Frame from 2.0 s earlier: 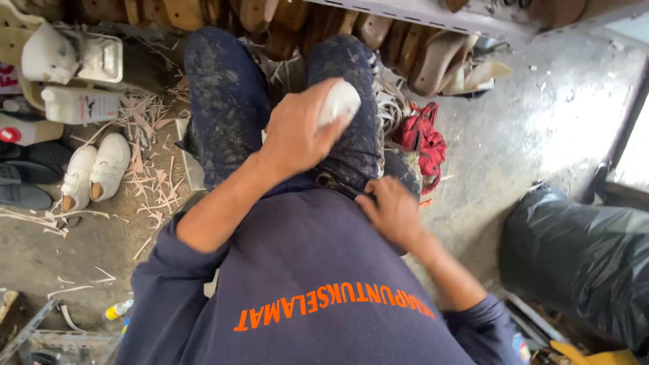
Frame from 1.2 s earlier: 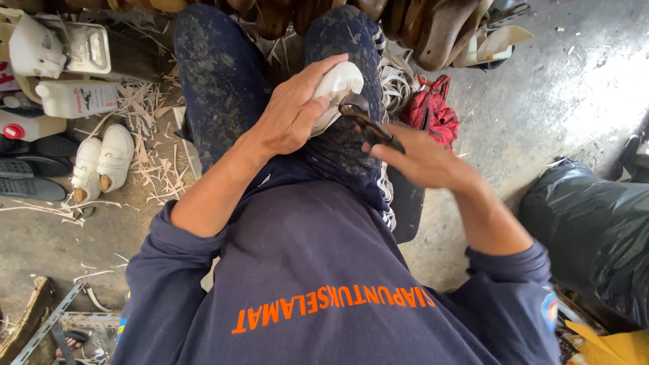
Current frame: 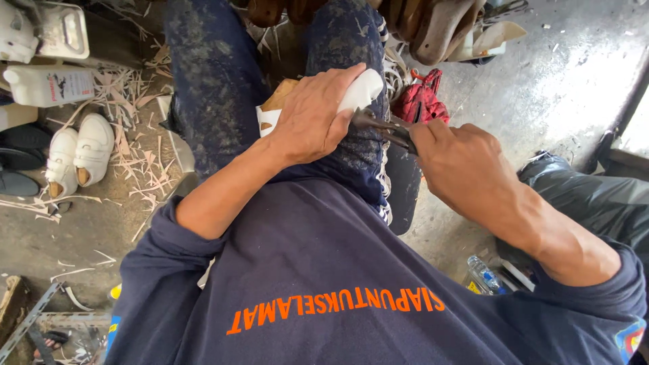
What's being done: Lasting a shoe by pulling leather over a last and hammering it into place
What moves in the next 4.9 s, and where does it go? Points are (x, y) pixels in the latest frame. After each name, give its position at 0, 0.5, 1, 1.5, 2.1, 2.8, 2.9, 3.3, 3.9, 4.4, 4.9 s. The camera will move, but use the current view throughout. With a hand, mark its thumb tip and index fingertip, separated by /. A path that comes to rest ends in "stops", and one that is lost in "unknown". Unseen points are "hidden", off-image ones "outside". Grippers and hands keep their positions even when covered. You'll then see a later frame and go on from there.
white leather shoe on wooden last: (322, 101) (333, 79) (337, 88) (333, 91) (318, 103) (319, 80) (316, 78) (317, 76) (309, 101) (331, 94) (337, 79)
metal lasting pincers: (389, 130) (379, 120) (389, 119) (379, 120) (402, 137) (367, 109) (363, 107) (359, 106) (365, 136) (368, 130) (377, 107)
left hand: (352, 108)/(361, 68) (338, 88)/(345, 50) (344, 107)/(352, 59) (343, 105)/(354, 77) (356, 118)/(362, 82) (339, 94)/(328, 30) (336, 89)/(328, 31) (335, 89)/(334, 40) (345, 102)/(344, 70) (348, 93)/(349, 66) (342, 79)/(348, 53)
right hand: (429, 143)/(427, 143) (380, 142)/(369, 145) (391, 140)/(378, 148) (380, 138)/(372, 128) (398, 162)/(401, 177) (366, 135)/(368, 129) (363, 133)/(365, 119) (359, 127)/(362, 112) (367, 147)/(373, 141) (370, 146)/(377, 139) (385, 125)/(371, 113)

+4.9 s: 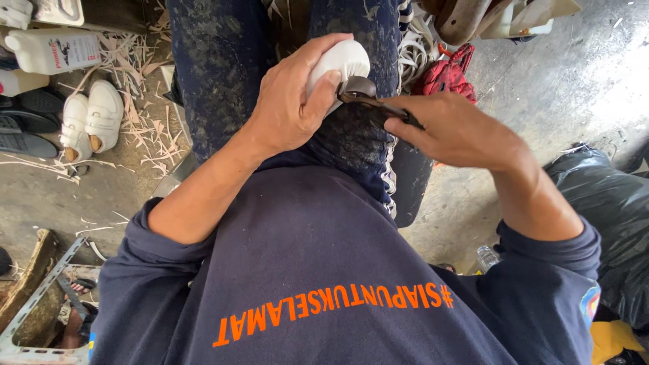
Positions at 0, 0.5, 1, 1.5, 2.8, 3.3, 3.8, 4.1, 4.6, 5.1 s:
white leather shoe on wooden last: (331, 71) (331, 70) (327, 85) (325, 71) (323, 91) (319, 88) (298, 98) stops
metal lasting pincers: (377, 104) (378, 111) (369, 126) (374, 107) (362, 136) (352, 152) stops
cobbler's hammer with wooden handle: hidden hidden hidden hidden hidden hidden (480, 92) (460, 107) (456, 76) (476, 54)
left hand: (334, 73)/(346, 38) (335, 73)/(348, 46) (341, 91)/(354, 60) (333, 70)/(350, 45) (350, 101)/(355, 74) (350, 95)/(348, 61) (363, 95)/(332, 30) (365, 93)/(324, 24) (362, 90)/(322, 20) (359, 89)/(325, 17)
right hand: (387, 124)/(375, 106) (385, 122)/(387, 106) (383, 153)/(386, 131) (382, 129)/(368, 111) (357, 148)/(354, 155) (476, 0)/outside (436, 104)/(430, 69) (402, 104)/(414, 76) (413, 83)/(420, 47) (440, 68)/(434, 118)

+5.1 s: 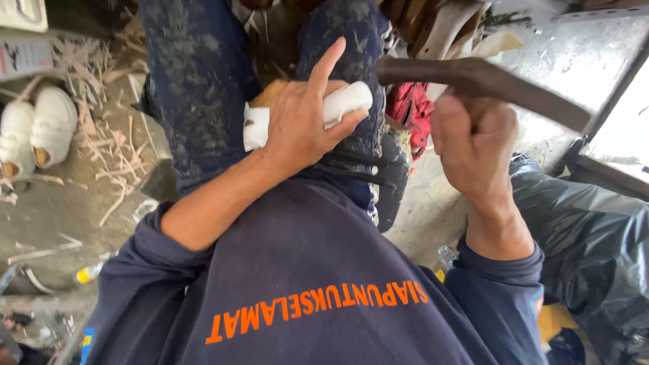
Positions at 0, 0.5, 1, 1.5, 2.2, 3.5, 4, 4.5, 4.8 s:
white leather shoe on wooden last: (306, 112) (307, 82) (304, 75) (301, 67) (282, 94) (292, 102) (290, 105) (288, 100) (288, 96)
cobbler's hammer with wooden handle: (477, 85) (436, 53) (403, 73) (387, 61) (448, 95) (410, 122) (425, 109) (396, 112) (399, 107)
left hand: (364, 109)/(337, 43) (322, 30)/outside (325, 35)/outside (315, 36)/outside (359, 120)/(334, 41) (366, 109)/(341, 48) (369, 111)/(339, 52) (356, 110)/(336, 54) (359, 109)/(338, 46)
right hand: (446, 96)/(439, 137) (398, 79)/(396, 74) (365, 83)/(377, 67) (352, 76)/(357, 67) (420, 98)/(414, 108) (383, 121)/(395, 116) (407, 126)/(409, 138) (381, 113)/(395, 107) (384, 109)/(390, 113)

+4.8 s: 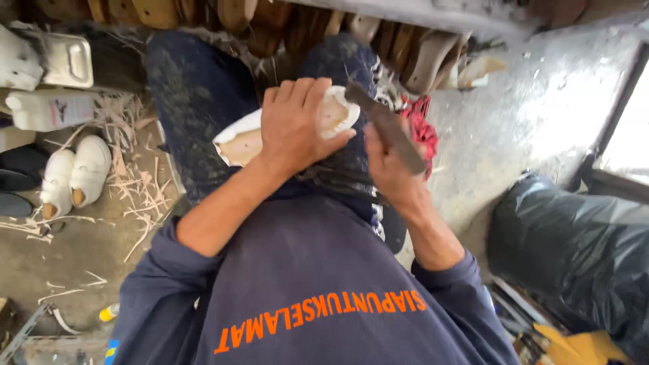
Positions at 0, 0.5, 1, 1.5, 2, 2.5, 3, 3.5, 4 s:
white leather shoe on wooden last: (288, 124) (305, 136) (308, 133) (317, 145) (297, 159) (321, 127) (323, 126) (321, 122) (324, 129)
metal lasting pincers: (341, 182) (341, 182) (341, 182) (341, 182) (341, 182) (344, 191) (369, 160) (375, 137) (375, 201)
cobbler's hammer with wooden handle: (387, 126) (435, 134) (439, 137) (443, 84) hidden hidden hidden hidden hidden
left hand: (352, 130)/(327, 79) (358, 144)/(345, 113) (357, 138)/(344, 116) (350, 160)/(341, 129) (333, 201)/(336, 177) (341, 136)/(330, 99) (328, 129)/(334, 98) (329, 129)/(333, 98) (341, 134)/(338, 102)
right hand: (373, 129)/(380, 133) (412, 136)/(407, 159) (410, 147)/(411, 130) (421, 92)/(419, 114) unknown

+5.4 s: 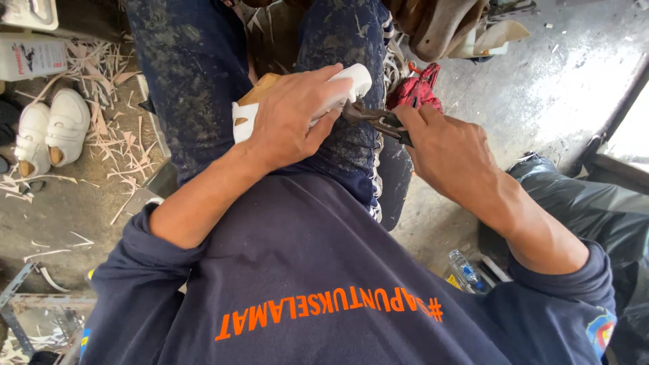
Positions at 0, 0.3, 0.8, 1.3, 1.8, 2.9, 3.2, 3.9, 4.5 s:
white leather shoe on wooden last: (302, 103) (298, 100) (296, 104) (297, 98) (314, 96) (290, 104) (283, 103) stops
metal lasting pincers: (381, 120) (372, 116) (373, 122) (367, 125) (373, 119) (354, 172) stops
cobbler's hammer with wooden handle: hidden hidden hidden hidden hidden hidden hidden (408, 114) (456, 95)
left hand: (335, 108)/(343, 78) (336, 95)/(340, 64) (342, 98)/(343, 67) (346, 97)/(347, 69) (345, 94)/(347, 70) (362, 104)/(349, 78) (355, 101)/(344, 76) (356, 104)/(331, 25) (357, 103)/(334, 24)
right hand: (411, 139)/(403, 115) (407, 123)/(401, 113) (391, 137)/(387, 113) (396, 143)/(389, 131) (378, 135)/(379, 141) unknown

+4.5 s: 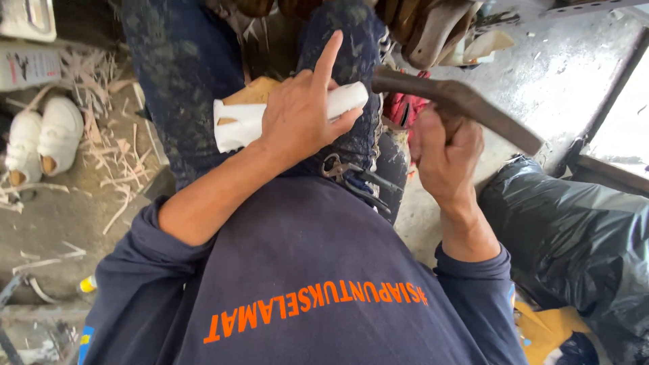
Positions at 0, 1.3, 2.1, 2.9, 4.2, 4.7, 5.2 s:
cobbler's hammer with wooden handle: (454, 103) (417, 125) (411, 119) (421, 114) (382, 107) (391, 81) (390, 98)
left hand: (359, 112)/(337, 38) (353, 98)/(333, 21) (353, 92)/(323, 10) (347, 119)/(316, 52) (343, 117)/(303, 28) (342, 120)/(304, 25) (340, 121)/(307, 35)
right hand: (413, 111)/(404, 94) (392, 138)/(393, 127) (379, 131)/(384, 119) (409, 124)/(414, 108) (357, 108)/(364, 79) (373, 94)/(384, 102) (369, 101)/(383, 90)

